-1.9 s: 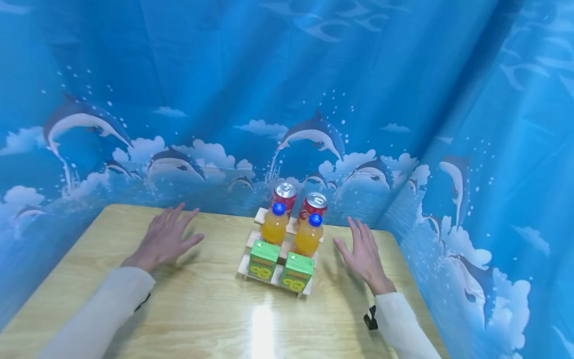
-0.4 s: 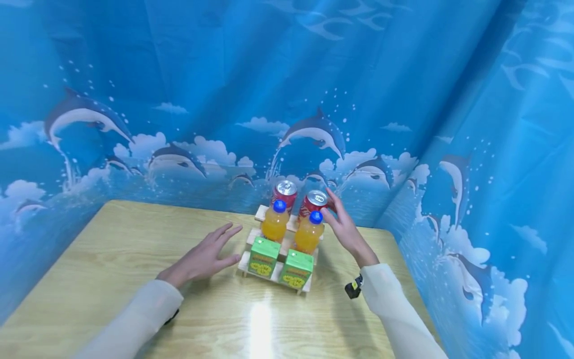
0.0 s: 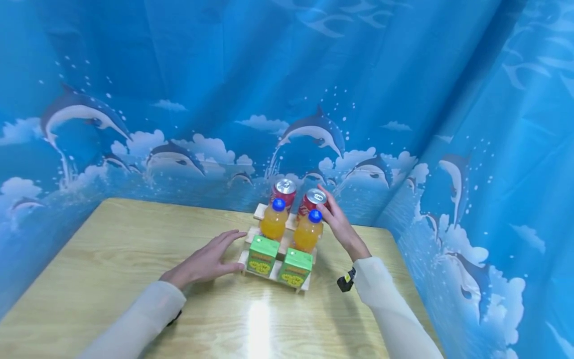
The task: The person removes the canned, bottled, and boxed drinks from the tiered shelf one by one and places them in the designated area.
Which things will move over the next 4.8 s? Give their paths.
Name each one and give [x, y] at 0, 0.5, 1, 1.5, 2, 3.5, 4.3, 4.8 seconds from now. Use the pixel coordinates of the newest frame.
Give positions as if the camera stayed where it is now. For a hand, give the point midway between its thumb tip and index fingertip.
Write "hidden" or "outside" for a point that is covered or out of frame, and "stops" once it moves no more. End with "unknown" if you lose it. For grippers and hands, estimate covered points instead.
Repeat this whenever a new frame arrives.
red soda can: [312, 204] [313, 204] [312, 204] [312, 202] [323, 201] [350, 249] [349, 251] [344, 255]
left hand: [245, 249] [247, 257] stops
right hand: [318, 193] [314, 197] [313, 198] [312, 200] [322, 198] [351, 241] [351, 243] [356, 225]

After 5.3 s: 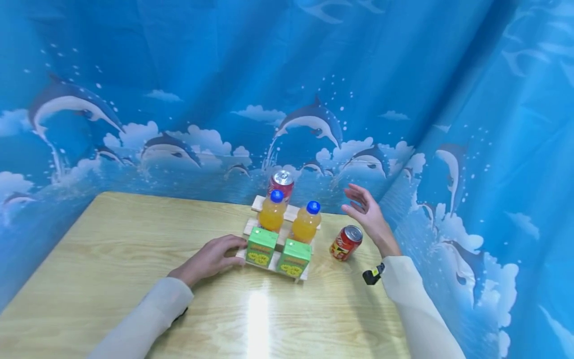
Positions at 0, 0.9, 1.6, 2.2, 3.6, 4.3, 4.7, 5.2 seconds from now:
red soda can: [282, 184] [282, 184] [282, 184] [282, 185] [291, 181] [329, 185] [354, 192] [375, 202]
right hand: [346, 194] [310, 181] [290, 182] [284, 185] [288, 182] [330, 180] [353, 186] [377, 196]

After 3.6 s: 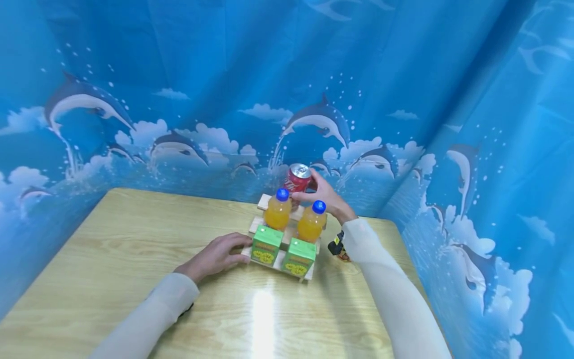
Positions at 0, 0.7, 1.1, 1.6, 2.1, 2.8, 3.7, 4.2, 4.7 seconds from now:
red soda can: [297, 181] [335, 185] [361, 192] [382, 203] [396, 220] [389, 240] [382, 249] stops
right hand: [294, 182] [336, 180] [360, 186] [384, 197] [401, 214] [394, 236] [389, 244] [394, 231] [379, 215]

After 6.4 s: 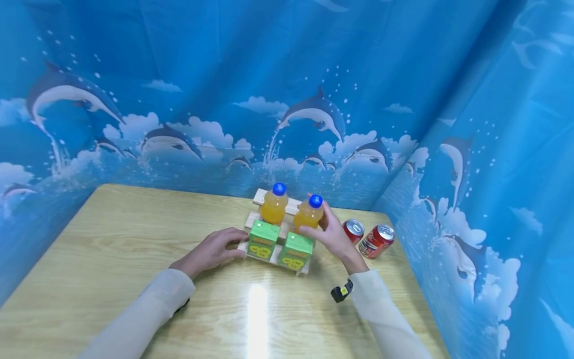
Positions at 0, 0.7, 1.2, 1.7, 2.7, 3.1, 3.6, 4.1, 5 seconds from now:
orange drink bottle with blue cap: [309, 215] [314, 216] [332, 219] [353, 228] [384, 252] [390, 260] [392, 266] stops
right hand: [304, 210] [312, 207] [330, 207] [353, 216] [387, 239] [395, 246] [396, 253] [413, 245] [391, 211]

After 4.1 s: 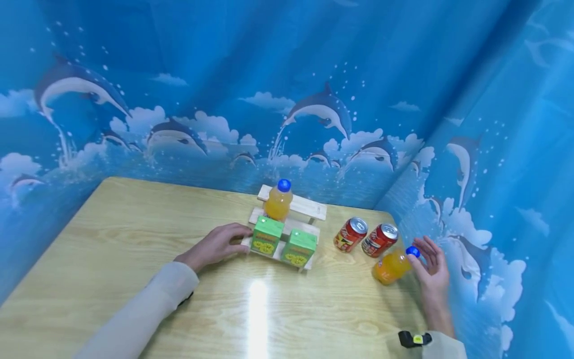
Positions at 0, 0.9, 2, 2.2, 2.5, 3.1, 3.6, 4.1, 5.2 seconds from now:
orange drink bottle with blue cap: [279, 200] [279, 200] [279, 200] [279, 200] [279, 200] [279, 200] [278, 201] [285, 200] [329, 209]
right hand: [417, 245] [396, 210] [330, 196] [319, 194] [303, 192] [283, 192] [277, 199] [286, 196] [334, 202]

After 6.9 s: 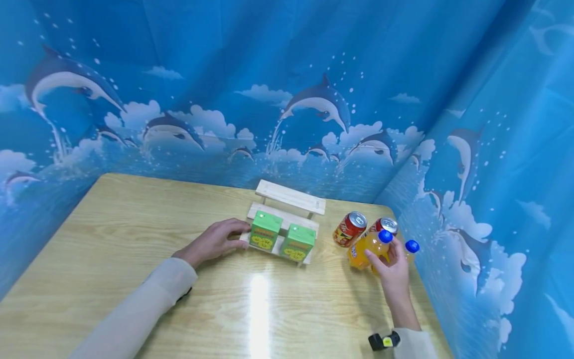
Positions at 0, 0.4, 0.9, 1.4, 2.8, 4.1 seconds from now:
right hand: [374, 240] [370, 244] [367, 246] [379, 228] [305, 223] [297, 238]

